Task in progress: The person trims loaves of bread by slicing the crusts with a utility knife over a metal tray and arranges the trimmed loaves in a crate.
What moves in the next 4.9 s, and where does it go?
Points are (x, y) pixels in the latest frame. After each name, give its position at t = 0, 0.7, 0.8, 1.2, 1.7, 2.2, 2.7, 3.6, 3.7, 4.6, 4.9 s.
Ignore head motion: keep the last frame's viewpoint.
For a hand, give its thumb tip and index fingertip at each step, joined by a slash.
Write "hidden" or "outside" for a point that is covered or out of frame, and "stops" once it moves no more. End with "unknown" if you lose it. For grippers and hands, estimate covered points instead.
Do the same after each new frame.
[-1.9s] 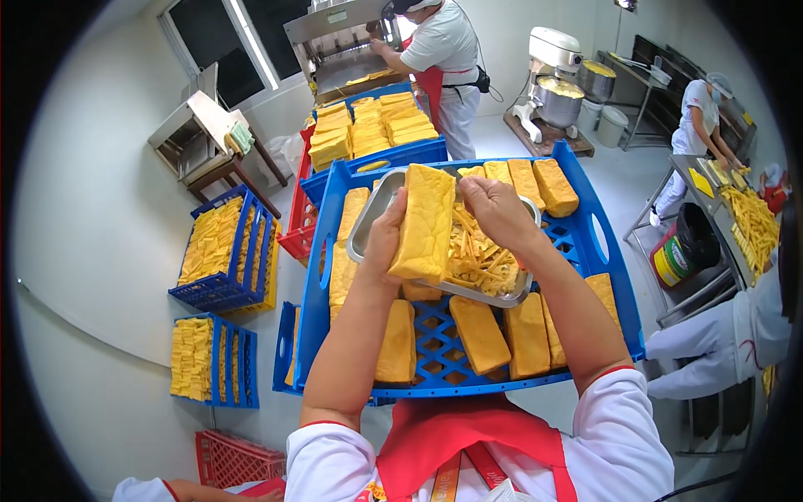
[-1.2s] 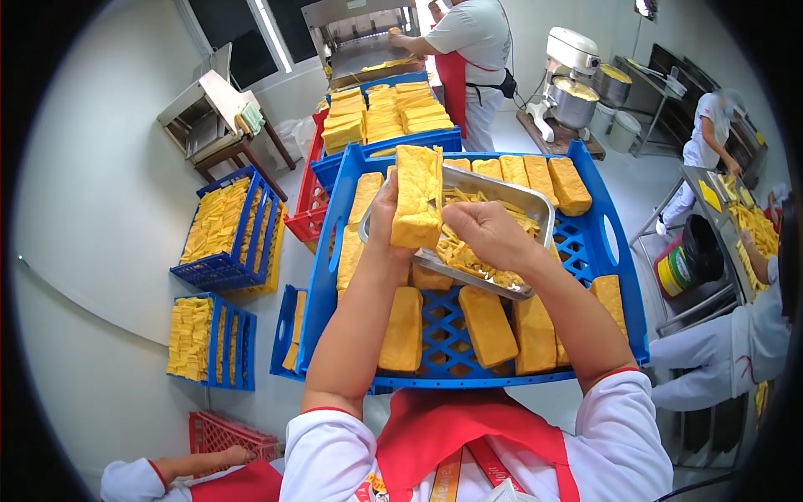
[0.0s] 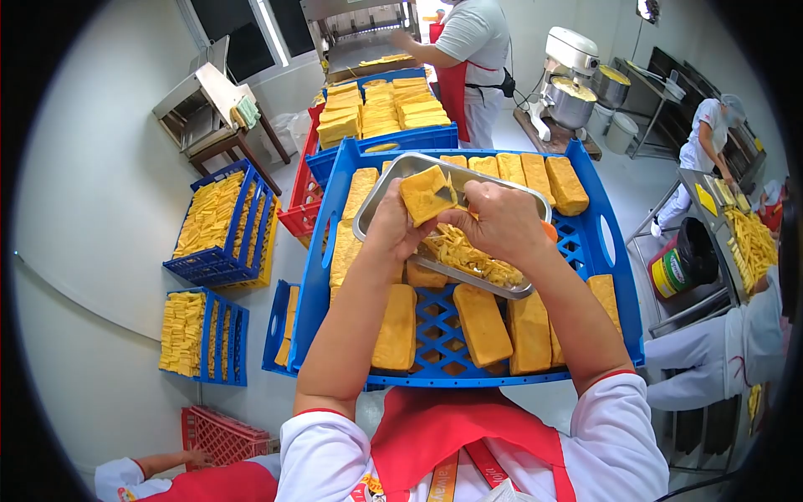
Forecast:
orange utility knife: (467, 203) (463, 200) (466, 189) (479, 179) (479, 189) (475, 187) (558, 219) (553, 209) (552, 210) (556, 211) (476, 188)
yellow bread loaf: (428, 195) (432, 182) (433, 177) (443, 185) (445, 180) (433, 179) (442, 200) (437, 197) (439, 195) (436, 196) (445, 186)
left hand: (401, 173)/(431, 174) (415, 179)/(440, 176) (420, 184)/(429, 179) (451, 217)/(432, 171) (463, 206)/(433, 177) (441, 197)/(416, 162) (435, 228)/(441, 179) (439, 222)/(431, 173) (439, 220)/(428, 172) (440, 221)/(429, 173) (446, 214)/(432, 180)
right hand: (432, 236)/(477, 210) (437, 212)/(474, 210) (451, 201)/(480, 206) (446, 215)/(489, 196) (449, 203)/(483, 198) (465, 191)/(487, 214) (471, 187)/(482, 200) (455, 226)/(477, 194) (452, 226)/(475, 197) (450, 220)/(481, 197) (454, 205)/(483, 190)

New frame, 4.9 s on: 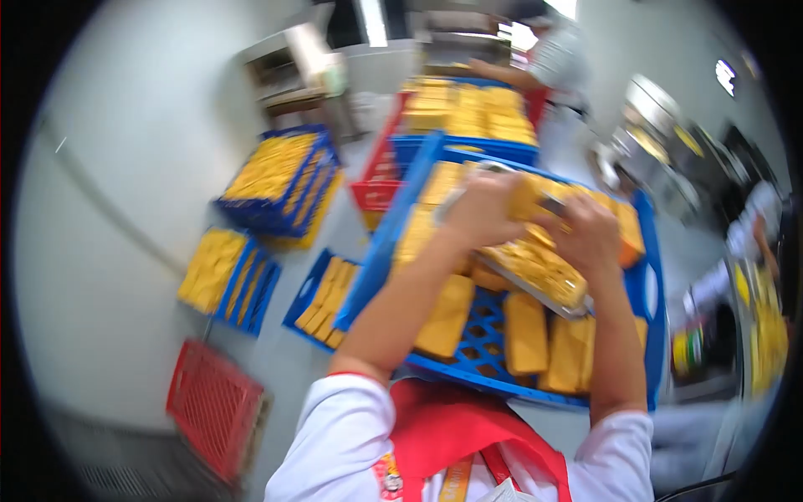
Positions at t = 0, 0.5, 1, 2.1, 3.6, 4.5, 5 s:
orange utility knife: (558, 208) hidden hidden (571, 205) (545, 236) (686, 272) (647, 271)
metal tray of crust trimmings: (521, 246) (521, 246) (521, 246) (521, 246) (521, 246) (521, 246) (544, 252)
yellow bread loaf: (532, 198) (503, 179) (497, 305) (525, 239) (516, 208) (607, 223) (610, 283)
left hand: (526, 223)/(522, 190) (516, 226)/(480, 187) (500, 265)/(470, 219) (555, 215)/(552, 202) (523, 175)/(532, 179) (627, 199)/(610, 196) (572, 225)/(555, 210)
right hand: (536, 217)/(563, 212) (555, 183)/(548, 175) (560, 181)/(551, 165) (580, 208)/(580, 224) (538, 242)/(554, 254) (721, 211)/(682, 222) (641, 205)/(627, 236)

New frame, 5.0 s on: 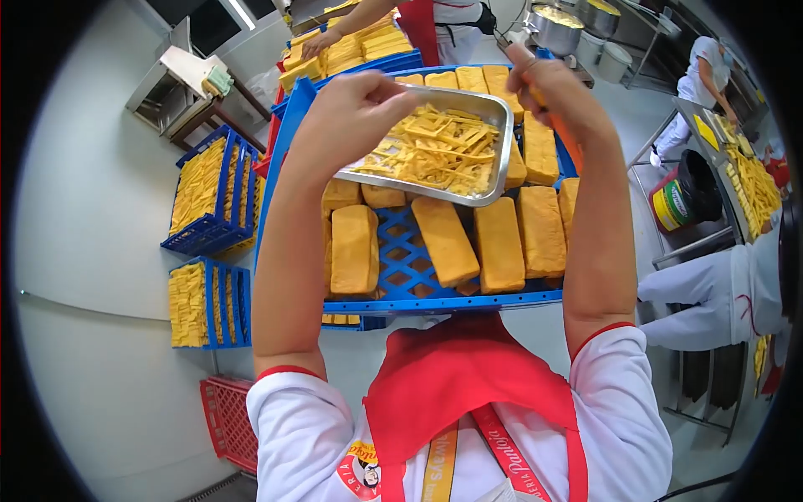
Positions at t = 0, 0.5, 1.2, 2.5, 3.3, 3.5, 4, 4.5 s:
orange utility knife: (556, 119) (498, 95) (519, 108) (483, 92) (388, 106) (396, 108) (399, 94) (381, 110)
metal tray of crust trimmings: (424, 144) (383, 143) stops
yellow bread loaf: (514, 166) (514, 166) (477, 158) (359, 128) (361, 117) (359, 115) (349, 105) (362, 108)
left hand: (415, 101)/(401, 95) (461, 203)/(460, 177) (490, 190)/(476, 168) (352, 105)/(334, 108) (330, 108)/(351, 103) (328, 108)/(345, 102) (349, 132)/(329, 88) (362, 129)/(342, 87)
right hand: (509, 48)/(514, 90) (483, 110)/(500, 90) (522, 141)/(535, 119) (475, 103)/(494, 114) (374, 111)/(405, 126) (367, 114)/(403, 137) (401, 87)/(412, 107) (373, 114)/(386, 128)

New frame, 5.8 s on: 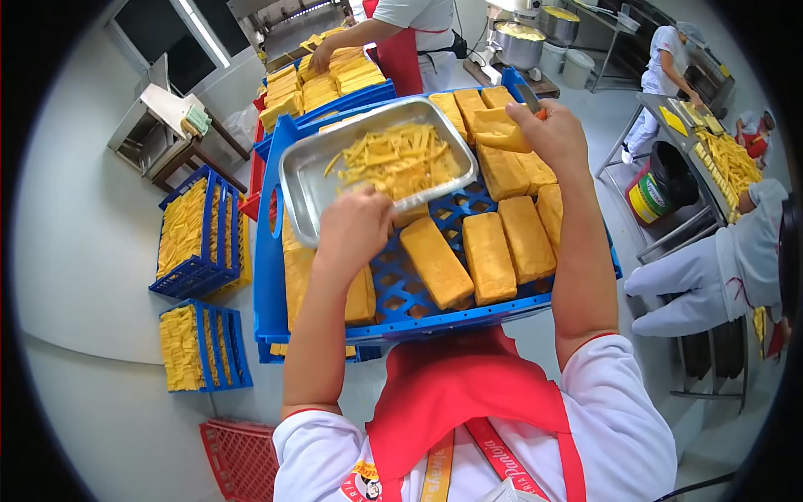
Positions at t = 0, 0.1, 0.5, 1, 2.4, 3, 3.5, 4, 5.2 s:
orange utility knife: (534, 108) (526, 116) (459, 189) (460, 162) (445, 176) (445, 175) (444, 178) (431, 144) (418, 140)
metal tray of crust trimmings: (379, 166) (369, 149) (361, 151) (354, 166) (367, 167) (368, 167) (374, 167) (374, 175) (374, 175)
yellow bread loaf: (502, 129) (495, 140) (443, 193) (454, 202) (454, 202) (454, 202) (454, 202) hidden hidden
yellow bread loaf: (437, 262) (437, 262) (437, 262) (437, 262) (437, 262) (437, 262) (442, 279) (372, 150) (341, 149)
yellow bread loaf: (359, 291) (359, 291) (359, 291) (359, 291) (359, 291) (354, 275) (343, 272) stops
left hand: (391, 220)/(387, 211) (378, 193)/(372, 192) (362, 192)/(357, 186) (320, 287)/(301, 262) (355, 265)/(337, 238) (357, 258)/(340, 238) (422, 284)/(453, 256) (380, 165)/(360, 121) (363, 156)/(328, 133)
right hand: (509, 109)/(532, 126) (501, 117)/(525, 135) (445, 213)/(464, 192) (439, 177)/(448, 157) (438, 194)/(452, 180) (432, 196)/(452, 182) (435, 196)/(450, 179) (436, 139)/(446, 151) (420, 140)/(436, 157)

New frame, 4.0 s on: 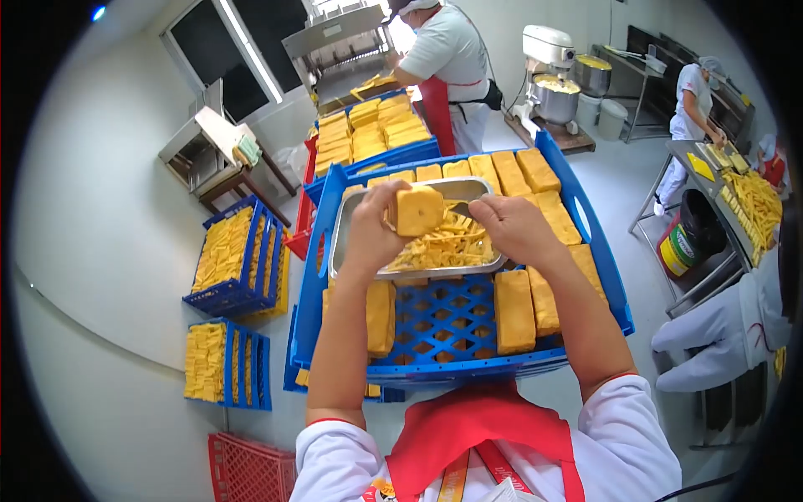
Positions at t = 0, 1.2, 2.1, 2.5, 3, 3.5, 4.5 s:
orange utility knife: (467, 210) (456, 205) (459, 208) (445, 214) (434, 226) (456, 223) (512, 193)
yellow bread loaf: (415, 210) (388, 206) (403, 209) (394, 216) (407, 227) (385, 216) (422, 317)
left hand: (422, 224)/(407, 184) (407, 216)/(378, 191) (409, 229)/(393, 193) (369, 199)/(386, 200) (380, 197)/(408, 204) (361, 197)/(376, 192) (473, 330)/(480, 300)
right hand: (470, 206)/(480, 216) (458, 205)/(471, 221) (441, 210)/(462, 233) (447, 214)/(465, 229) (431, 227)/(458, 233) (432, 243)/(465, 230) (496, 199)/(513, 209)

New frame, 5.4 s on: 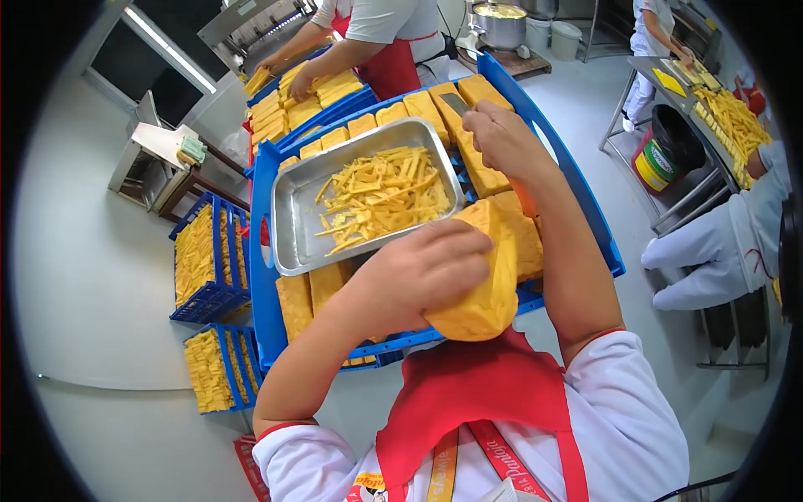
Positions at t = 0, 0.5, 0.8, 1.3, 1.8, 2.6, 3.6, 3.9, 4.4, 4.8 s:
orange utility knife: (492, 151) (430, 143) (390, 163) (396, 174) (425, 159) (415, 173) (442, 137) (452, 135) (461, 107) (462, 248)
yellow bread loaf: hidden hidden hidden hidden hidden hidden hidden (445, 217) (445, 217) (412, 292)
yellow bread loaf: (367, 297) (364, 300) (364, 300) (364, 300) (364, 300) (364, 300) (364, 300) (364, 300) (364, 300) (313, 300)
yellow bread loaf: (477, 272) (338, 150) (356, 168) (365, 176) (312, 165) (351, 183) (418, 249) (423, 281) (409, 282) (363, 291)
left hand: (449, 295)/(482, 270) (364, 162)/(320, 137) (366, 184)/(330, 149) (366, 194)/(348, 157) (314, 165)/(281, 156) (310, 159)/(345, 159) (423, 211)/(416, 187) (449, 262)/(417, 240) (510, 280)/(492, 252) (390, 327)/(369, 303)
right hand: (465, 115)/(470, 129) (418, 140)/(437, 149) (386, 170)/(416, 174) (382, 183)/(418, 185) (395, 169)/(434, 170) (380, 173)/(414, 175) (419, 152)/(454, 147) (429, 149)/(461, 149) (462, 108)/(471, 130) (381, 272)/(409, 264)

